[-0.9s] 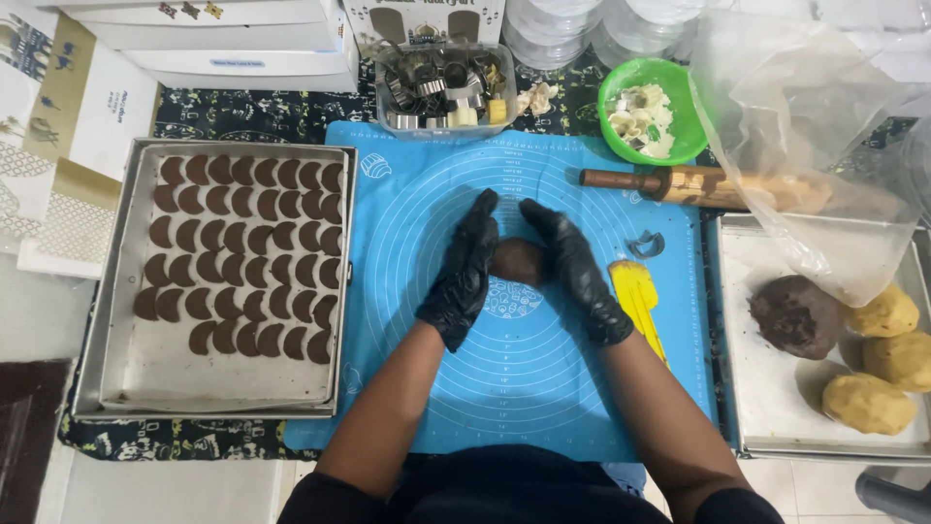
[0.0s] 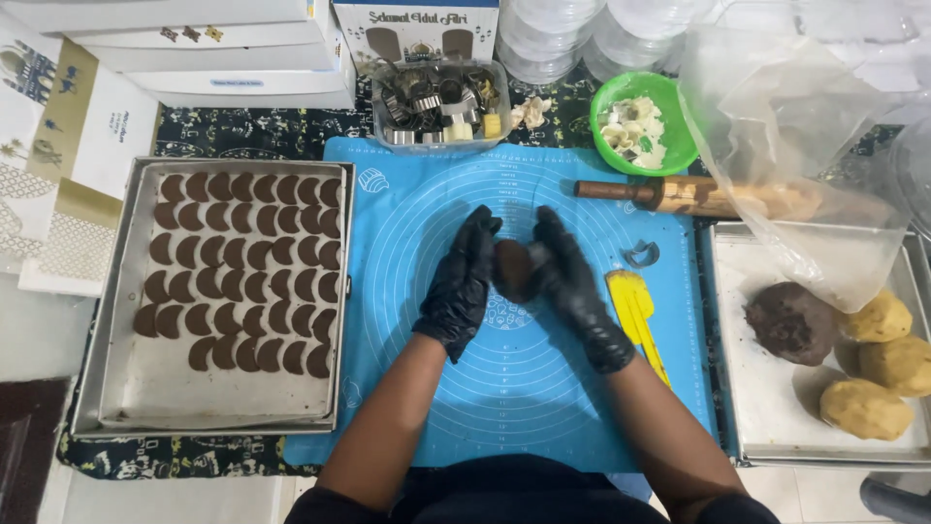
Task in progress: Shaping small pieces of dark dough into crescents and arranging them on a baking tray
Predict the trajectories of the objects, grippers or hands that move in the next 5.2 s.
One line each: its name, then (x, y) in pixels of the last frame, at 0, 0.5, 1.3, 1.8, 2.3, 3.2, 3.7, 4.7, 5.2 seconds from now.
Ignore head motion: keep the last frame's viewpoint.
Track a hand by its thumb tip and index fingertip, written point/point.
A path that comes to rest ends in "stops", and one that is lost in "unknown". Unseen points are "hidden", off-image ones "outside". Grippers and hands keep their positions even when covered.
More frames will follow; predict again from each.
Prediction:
small piece of dark brown dough: (512, 269) (519, 273) (515, 264) (512, 259) (515, 270) (519, 269) (522, 270) (520, 285) (521, 289)
left hand: (488, 246)/(484, 203) (526, 318)/(508, 222) (513, 298)/(499, 213) (521, 279)/(508, 216) (507, 250)/(486, 207) (480, 236)/(475, 197) (494, 247)/(489, 210) (516, 330)/(505, 216) (511, 318)/(498, 220)
right hand: (523, 258)/(544, 212) (544, 227)/(552, 230) (474, 317)/(480, 243) (523, 258)/(533, 211) (524, 244)/(545, 206) (534, 241)/(532, 211) (540, 253)/(530, 244) (541, 248)/(538, 235) (532, 265)/(511, 231)

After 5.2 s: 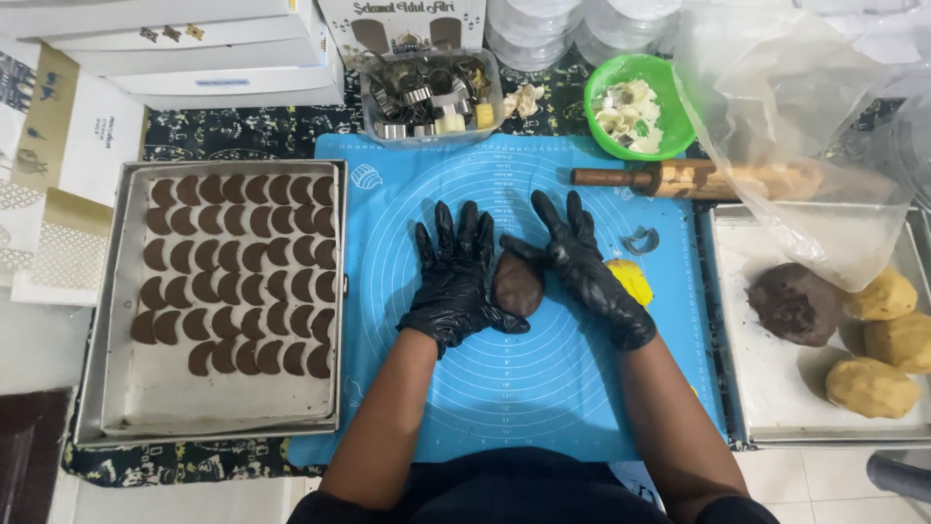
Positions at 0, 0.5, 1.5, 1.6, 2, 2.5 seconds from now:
left hand: (509, 312)/(492, 213) (511, 324)/(489, 213) (506, 329)/(489, 214) (507, 331)/(490, 214) (520, 315)/(501, 217) (534, 332)/(494, 217)
right hand: (528, 258)/(505, 224) (521, 283)/(505, 254) (521, 290)/(515, 229) (521, 290)/(520, 225) (518, 273)/(519, 219) (531, 255)/(511, 233)

